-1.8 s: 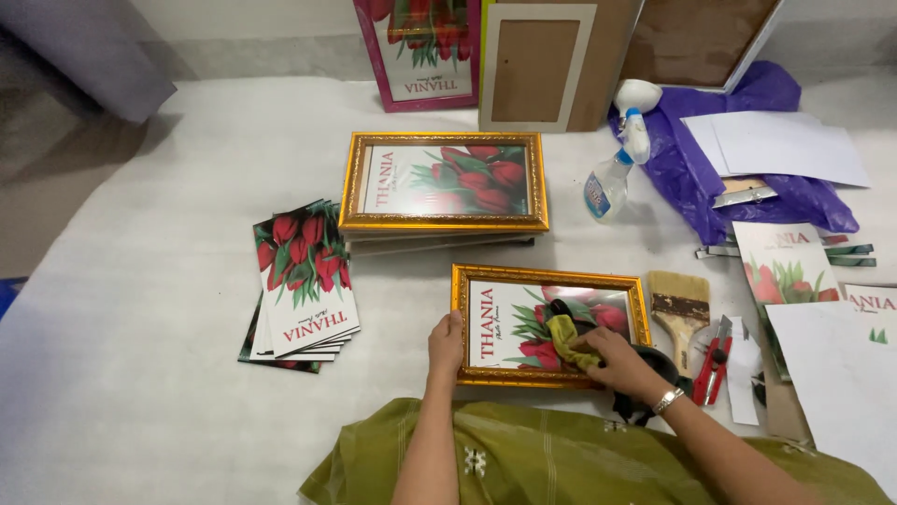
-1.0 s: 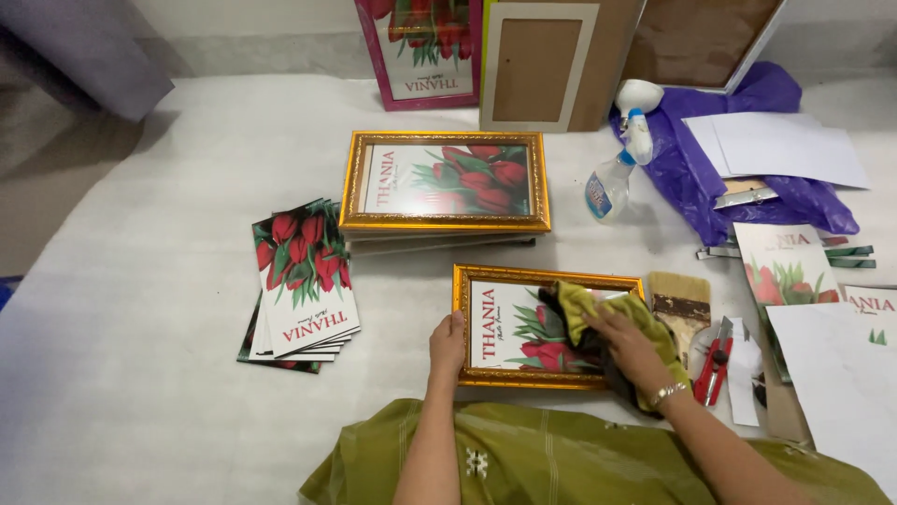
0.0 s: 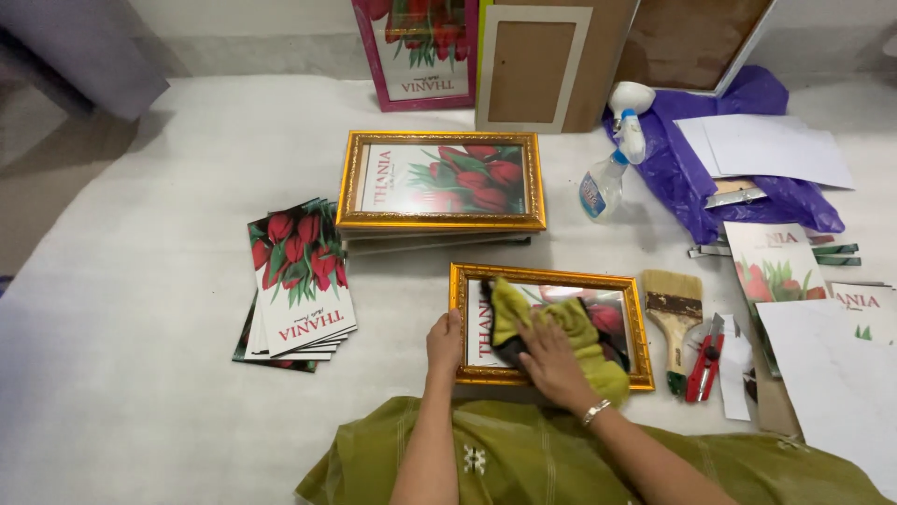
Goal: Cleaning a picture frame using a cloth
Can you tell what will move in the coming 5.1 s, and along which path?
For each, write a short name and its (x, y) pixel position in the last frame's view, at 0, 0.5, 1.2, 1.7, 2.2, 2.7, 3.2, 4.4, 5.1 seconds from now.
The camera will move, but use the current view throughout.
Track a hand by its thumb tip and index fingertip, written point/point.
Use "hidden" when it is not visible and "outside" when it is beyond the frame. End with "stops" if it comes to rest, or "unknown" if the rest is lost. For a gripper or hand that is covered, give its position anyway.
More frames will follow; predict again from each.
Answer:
yellow-green cloth with black trim: (552, 339) (610, 323) (508, 316) (615, 325) (505, 313) (588, 323) (551, 335) (606, 350) (614, 305)
right hand: (520, 354)/(515, 322) (580, 313)/(590, 289) (471, 324)/(466, 299) (591, 327)/(599, 303) (480, 323)/(476, 290) (556, 328)/(574, 299) (537, 355)/(527, 322) (629, 361)/(606, 349) (598, 304)/(600, 282)

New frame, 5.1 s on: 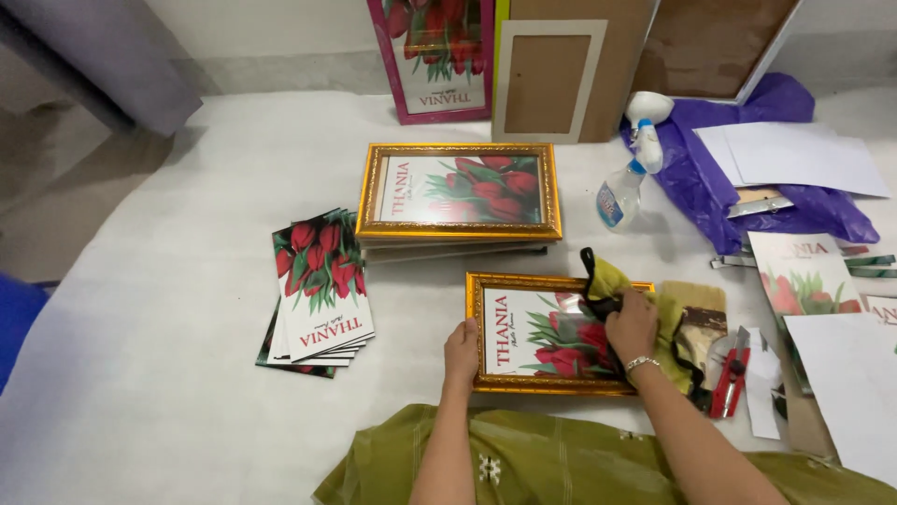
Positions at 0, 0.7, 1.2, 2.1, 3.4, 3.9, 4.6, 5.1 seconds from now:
yellow-green cloth with black trim: (634, 317) (512, 346) (513, 313) (513, 340) (637, 352) (528, 352) (633, 333) (595, 359)
right hand: (618, 316)/(619, 294) (493, 365)/(489, 336) (495, 311)/(487, 292) (489, 345)/(486, 321) (648, 357)/(628, 348) (501, 362)/(495, 363) (639, 327)/(626, 313) (591, 377)/(576, 363)

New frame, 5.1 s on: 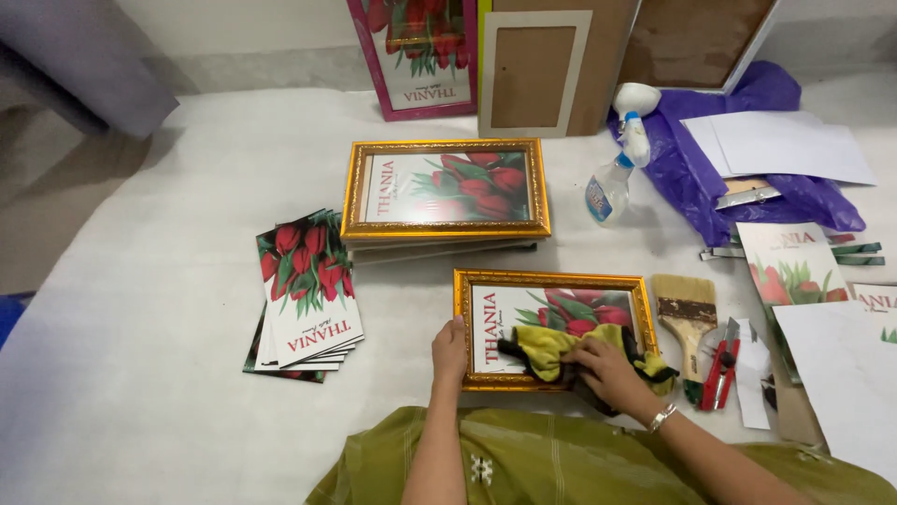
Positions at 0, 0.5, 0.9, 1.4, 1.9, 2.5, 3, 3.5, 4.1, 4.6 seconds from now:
yellow-green cloth with black trim: (586, 356) (548, 339) (536, 311) (517, 333) (626, 308) (507, 337) (604, 341) (568, 350) (525, 350) (630, 329)
right hand: (583, 375)/(567, 361) (530, 353)/(521, 341) (518, 306)/(513, 294) (486, 329)/(482, 317) (609, 314)/(612, 299) (483, 347)/(475, 329) (582, 350)/(580, 331) (561, 376)/(544, 357) (507, 364)/(496, 349) (620, 339)/(625, 318)

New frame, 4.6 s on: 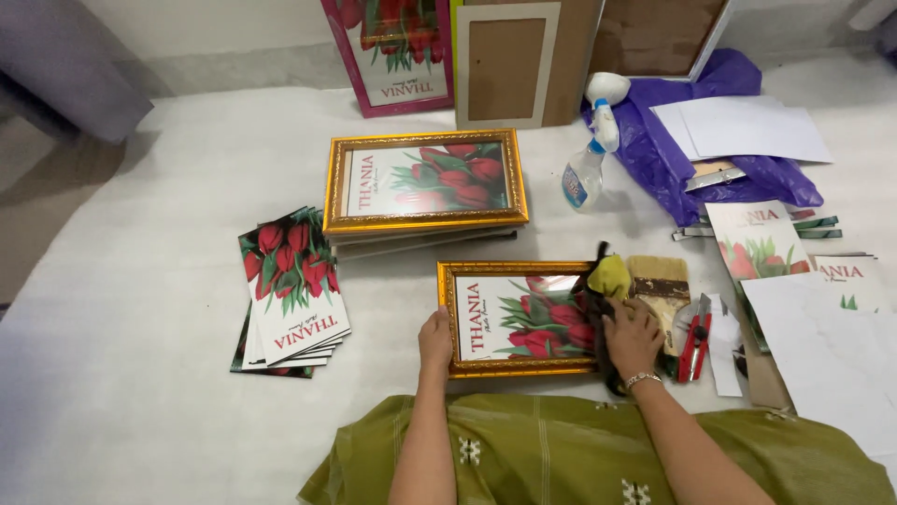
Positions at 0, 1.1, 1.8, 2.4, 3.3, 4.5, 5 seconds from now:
yellow-green cloth with black trim: (614, 309) (502, 326) (505, 329) (537, 311) (481, 316) (587, 312) (506, 313)
left hand: (443, 304)/(442, 312) (439, 300)/(443, 308) (488, 307)/(459, 296) (533, 302)/(530, 277) (481, 305)/(466, 288) (620, 315)/(608, 287) (525, 306)/(507, 286)
right hand: (604, 319)/(609, 299) (646, 301)/(631, 311) (630, 295)/(624, 310) (639, 296)/(631, 306) (632, 289)/(629, 301) (634, 310)/(616, 319) (640, 287)/(636, 297)

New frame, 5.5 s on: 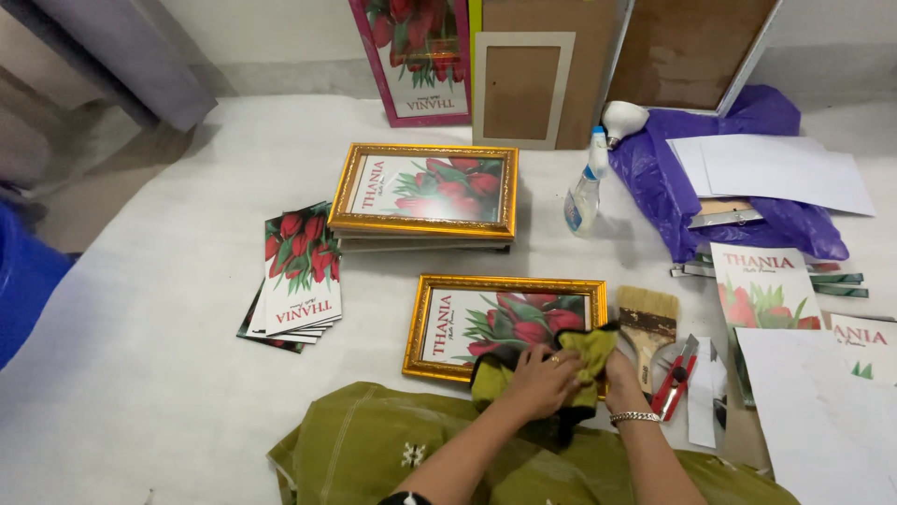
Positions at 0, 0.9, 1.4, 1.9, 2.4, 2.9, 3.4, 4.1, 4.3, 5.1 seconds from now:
yellow-green cloth with black trim: (547, 372) (525, 361) (436, 331) (548, 331) (522, 329) (442, 327) (549, 330) (472, 369) (437, 358) (555, 325)
left hand: (577, 381)/(578, 366) (554, 369)/(556, 343) (452, 323)/(434, 303) (580, 317)/(573, 298) (547, 318)/(544, 295) (455, 308)/(436, 292) (585, 321)/(576, 299) (473, 367)/(468, 353) (429, 360)/(423, 346) (585, 312)/(583, 290)

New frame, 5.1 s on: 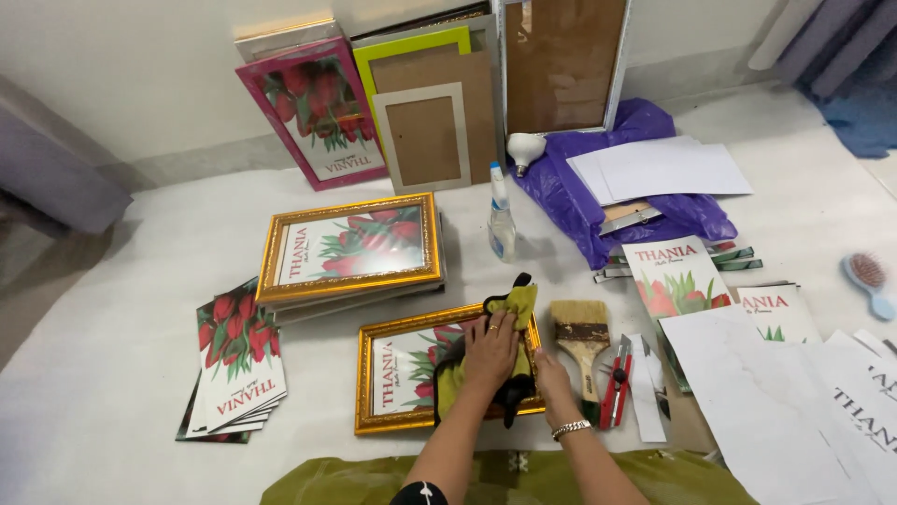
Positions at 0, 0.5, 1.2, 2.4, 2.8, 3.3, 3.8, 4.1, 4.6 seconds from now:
yellow-green cloth with black trim: (492, 352) (391, 368) (384, 397) (415, 369) (392, 379) (494, 376) (390, 393) (308, 406) (296, 414)
left hand: (516, 333)/(509, 312) (401, 353)/(384, 339) (392, 391)/(375, 367) (418, 357)/(407, 336) (397, 365)/(374, 356) (523, 377)/(506, 358) (387, 394)/(379, 376) (315, 391)/(286, 381) (375, 361)/(372, 377)

